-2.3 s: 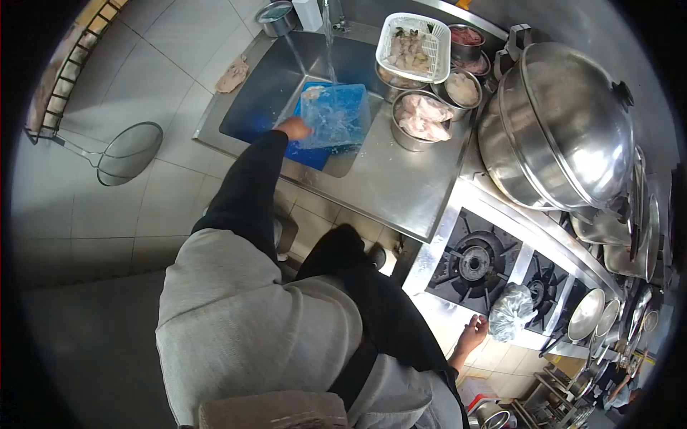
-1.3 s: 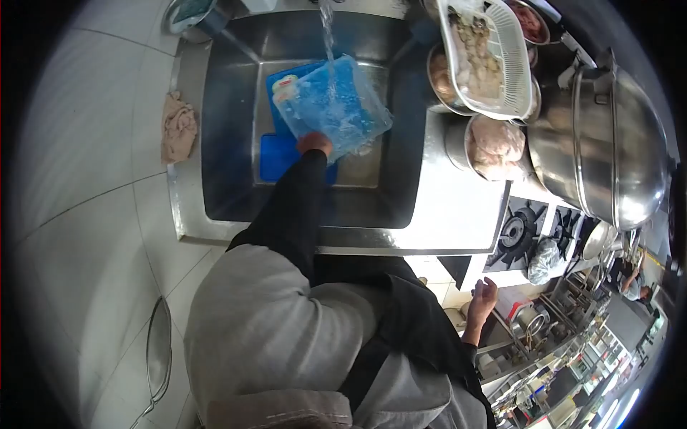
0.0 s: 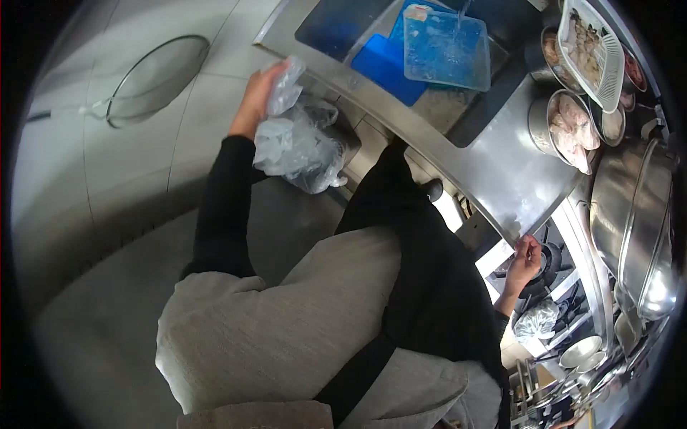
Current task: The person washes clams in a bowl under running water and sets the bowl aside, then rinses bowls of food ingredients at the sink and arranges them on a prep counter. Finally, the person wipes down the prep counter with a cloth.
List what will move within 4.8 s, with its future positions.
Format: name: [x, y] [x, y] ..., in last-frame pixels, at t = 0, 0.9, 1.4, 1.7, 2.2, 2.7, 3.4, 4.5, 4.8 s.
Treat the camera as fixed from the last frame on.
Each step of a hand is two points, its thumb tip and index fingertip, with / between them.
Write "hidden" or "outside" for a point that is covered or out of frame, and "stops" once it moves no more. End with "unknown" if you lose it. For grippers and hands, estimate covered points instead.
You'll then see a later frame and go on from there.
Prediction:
stainless steel bowl: hidden hidden hidden hidden hidden hidden [412, 213] [444, 27] [461, 21]
knotted translucent plastic clam bag: [536, 321] [536, 321] [536, 321] [536, 321] [536, 321] [536, 321] [538, 322] [565, 322] [536, 134]
crumpled clear plastic bag: [284, 88] [301, 145] [297, 100] stops
left hand: [283, 61]/[287, 66] [319, 161]/[327, 154] [358, 135]/[360, 128] [401, 197]/[401, 192] [456, 167]/[456, 169] [469, 165]/[470, 164] [370, 217]/[374, 215] [417, 44]/[419, 47] [410, 3]/[417, 11]
right hand: [525, 240]/[524, 238] [501, 291]/[505, 292] [495, 332]/[495, 336] [501, 327]/[500, 328] [443, 356]/[440, 358] [452, 355]/[449, 357] [538, 326]/[549, 332] [602, 357]/[595, 360] [601, 122]/[606, 131]

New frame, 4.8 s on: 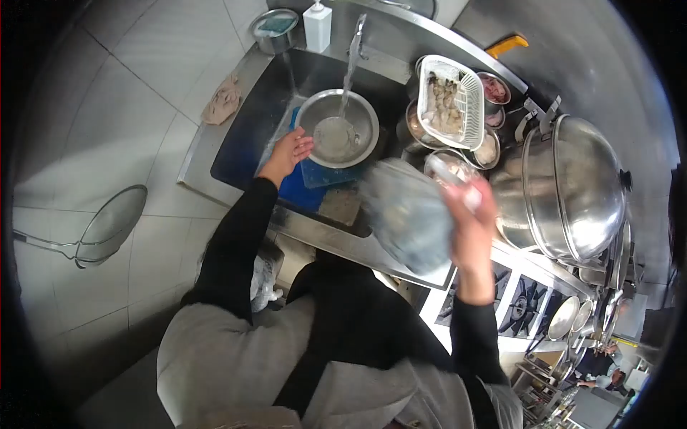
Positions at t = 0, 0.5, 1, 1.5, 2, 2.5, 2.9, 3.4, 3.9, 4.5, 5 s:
knotted translucent plastic clam bag: [410, 214] [345, 84] [343, 113] [338, 127] [351, 130] [347, 131] [338, 117] [344, 117] [343, 111] [340, 115] [343, 118]
pile of clams: hidden hidden hidden [342, 125] [337, 150] stops
left hand: [299, 128]/[305, 132] [285, 144]/[294, 146] [340, 95]/[344, 99] [324, 109]/[327, 109] [353, 118]/[359, 117] [349, 122]/[353, 124] [325, 108]/[329, 105] [332, 101]/[330, 99] [329, 80]/[331, 88] [338, 97]/[342, 97] [342, 98]/[346, 102]
right hand: [448, 187]/[456, 189] [337, 61]/[338, 58] [331, 99]/[356, 86] [364, 125]/[372, 122] [357, 117]/[355, 116] [367, 111]/[367, 99] [346, 108]/[346, 104] [369, 120]/[371, 120] [367, 119]/[371, 117] [352, 110]/[359, 113] [355, 115]/[357, 106]

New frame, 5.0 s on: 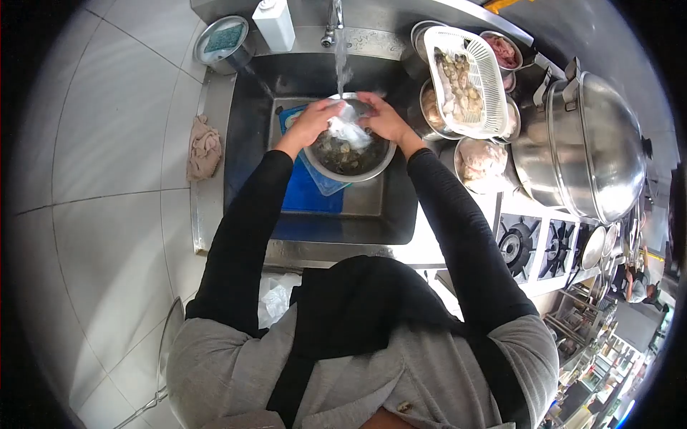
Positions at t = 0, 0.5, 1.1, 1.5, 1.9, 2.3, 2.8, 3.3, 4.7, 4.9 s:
left hand: [340, 105]/[344, 106] [343, 112]/[341, 111] [345, 107]/[356, 103] [304, 123]/[304, 113] [323, 120]/[317, 107] [337, 121]/[337, 115] [352, 119]/[353, 112] [324, 113]/[328, 100] [342, 124]/[340, 114] [345, 135]/[343, 126]
right hand: [360, 118]/[358, 107] [359, 117]/[358, 110] [368, 133]/[363, 126] [359, 100]/[360, 94] [376, 120]/[375, 114] [364, 120]/[370, 115] [358, 111]/[364, 117] [367, 112]/[364, 114] [361, 122]/[364, 118] [360, 131]/[360, 121]

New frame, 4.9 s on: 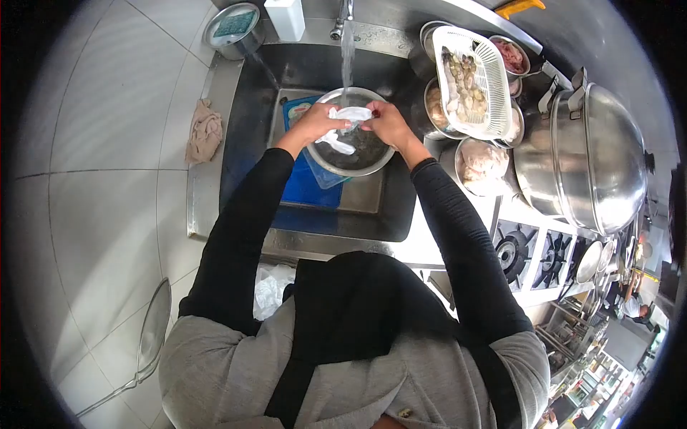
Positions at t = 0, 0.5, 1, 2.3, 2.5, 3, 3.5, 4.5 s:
stainless steel bowl: [351, 132] [351, 132] [351, 132] [351, 132] [351, 132] [351, 132] [356, 134] [366, 153]
knotted translucent plastic clam bag: [343, 124] [315, 128] [275, 287] hidden hidden hidden hidden hidden
pile of clams: [354, 150] [354, 150] [354, 150] [354, 150] [354, 150] [354, 150] [350, 145] [365, 169]
left hand: [347, 127]/[345, 118] [310, 107]/[313, 107] [257, 274]/[257, 283] [287, 89]/[283, 92] [315, 94]/[314, 92] [334, 154]/[346, 135] [335, 121]/[336, 103] [344, 148]/[336, 127]
right hand: [363, 125]/[363, 114] [440, 244]/[450, 228] [380, 216]/[390, 189] [392, 188]/[395, 179] [393, 187]/[397, 182] [392, 190]/[396, 183] [376, 161]/[384, 161] [390, 161]/[403, 167]

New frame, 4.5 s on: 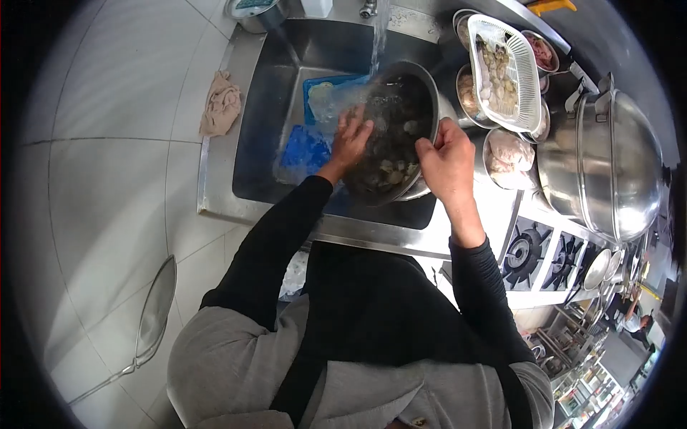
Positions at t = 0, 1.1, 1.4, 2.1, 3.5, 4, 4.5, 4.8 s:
stainless steel bowl: [395, 133] [360, 114] stops
pile of clams: [393, 150] [351, 117] [358, 119] stops
left hand: [371, 127]/[362, 106] [321, 77]/[326, 63] [320, 105]/[320, 95] [371, 117]/[376, 108] [264, 272]/[257, 270] [363, 144]/[355, 150] [316, 188]/[313, 189] [270, 288]/[265, 284]
right hand: [425, 141]/[438, 149] [399, 144]/[398, 143] [405, 127]/[406, 121] [424, 167]/[423, 160] [414, 175]/[416, 170] [419, 167]/[421, 165] [420, 171]/[423, 167] [414, 173]/[415, 166]

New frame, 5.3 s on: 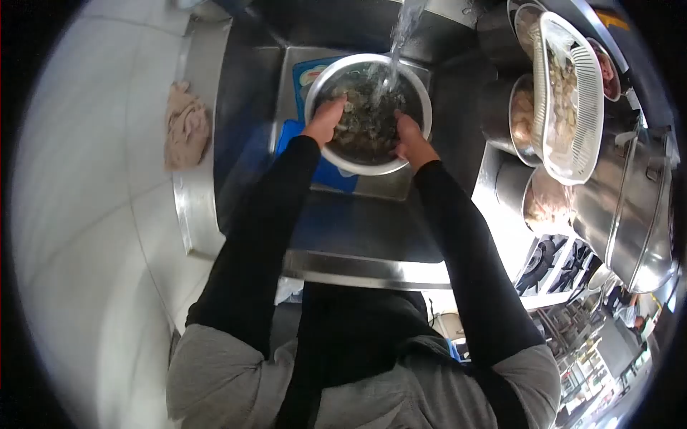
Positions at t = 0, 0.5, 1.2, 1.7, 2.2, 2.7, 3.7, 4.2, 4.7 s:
pile of clams: [365, 125] [362, 114] [385, 125] [361, 120] [361, 120] [361, 120] [361, 105] [363, 117] [364, 118]
left hand: [347, 97]/[339, 100] [338, 87]/[356, 92] [357, 108]/[358, 103] [346, 99]/[350, 101] [239, 196]/[250, 170] [278, 291]/[271, 287] [333, 83]/[352, 92] [326, 94]/[352, 91] [361, 71]/[358, 69]
right hand: [397, 106]/[397, 117] [383, 91]/[361, 95] [409, 101]/[380, 106] [380, 108]/[375, 97] [376, 113]/[379, 116] [354, 108]/[350, 103] [388, 94]/[365, 97] [400, 99]/[372, 97] [382, 79]/[386, 82]

